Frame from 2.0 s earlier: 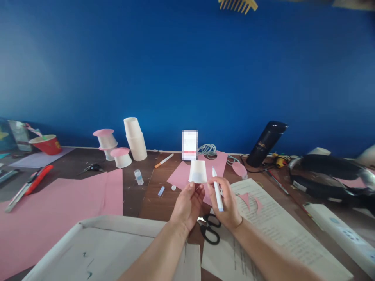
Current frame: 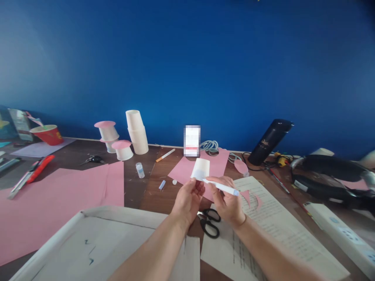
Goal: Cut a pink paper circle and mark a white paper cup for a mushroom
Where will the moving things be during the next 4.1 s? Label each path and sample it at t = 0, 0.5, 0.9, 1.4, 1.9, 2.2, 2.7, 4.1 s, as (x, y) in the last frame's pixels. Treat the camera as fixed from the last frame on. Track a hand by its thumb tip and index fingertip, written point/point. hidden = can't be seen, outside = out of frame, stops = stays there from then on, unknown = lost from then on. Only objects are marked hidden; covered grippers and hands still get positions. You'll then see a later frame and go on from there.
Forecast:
white paper cup: (201, 169) (201, 169) (209, 173) (212, 176) (208, 182) (203, 184) (199, 182) (200, 183)
white marker with lavender end: (222, 187) (232, 180) (235, 180) (231, 175) (226, 178) (219, 180) (232, 192) (225, 189)
left hand: (195, 179)/(196, 178) (192, 178)/(192, 179) (199, 179)/(201, 180) (207, 183)/(209, 188) (202, 180)/(205, 177) (196, 177)/(202, 174) (191, 175)/(194, 173) (194, 177)/(196, 175)
right hand: (211, 185)/(207, 179) (222, 171)/(219, 172) (226, 170)/(223, 167) (224, 169)/(224, 164) (218, 175)/(217, 167) (210, 178)/(211, 170) (220, 183)/(217, 173) (213, 185)/(210, 177)

